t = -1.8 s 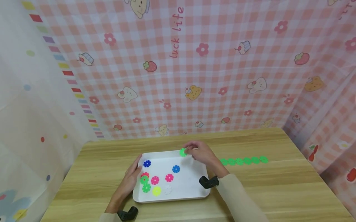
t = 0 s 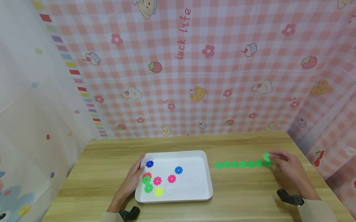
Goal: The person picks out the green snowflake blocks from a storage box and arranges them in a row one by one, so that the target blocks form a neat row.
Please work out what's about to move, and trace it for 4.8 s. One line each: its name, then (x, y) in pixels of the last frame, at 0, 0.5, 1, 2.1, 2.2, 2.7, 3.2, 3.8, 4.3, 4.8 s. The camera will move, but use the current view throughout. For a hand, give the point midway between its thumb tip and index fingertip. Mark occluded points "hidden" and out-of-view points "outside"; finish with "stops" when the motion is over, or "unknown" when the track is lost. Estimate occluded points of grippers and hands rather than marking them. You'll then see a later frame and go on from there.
green snowflake block: (268, 157) (276, 161) stops
right hand: (264, 152) (273, 156) (274, 157) (233, 146) (225, 145) (185, 149) (157, 167) (148, 174) stops

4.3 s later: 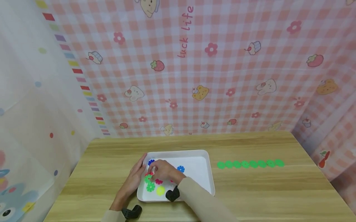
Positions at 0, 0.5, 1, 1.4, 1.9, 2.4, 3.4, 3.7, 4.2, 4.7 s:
green snowflake block: (149, 179) (149, 179) (151, 177) (155, 174) (164, 167) (175, 161) (239, 156) (264, 158) (289, 162) (288, 162)
right hand: (150, 174) (152, 173) (153, 173) (155, 170) (163, 163) (175, 157) (237, 151) (261, 153) (283, 157) unknown

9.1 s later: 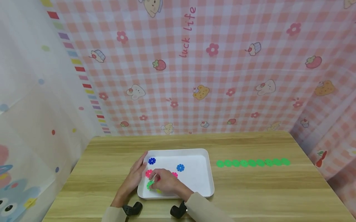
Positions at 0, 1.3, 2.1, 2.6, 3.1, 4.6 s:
green snowflake block: (151, 184) (151, 185) (152, 185) (167, 174) (199, 161) (289, 160)
right hand: (151, 181) (152, 183) (153, 181) (167, 169) (197, 156) (285, 154)

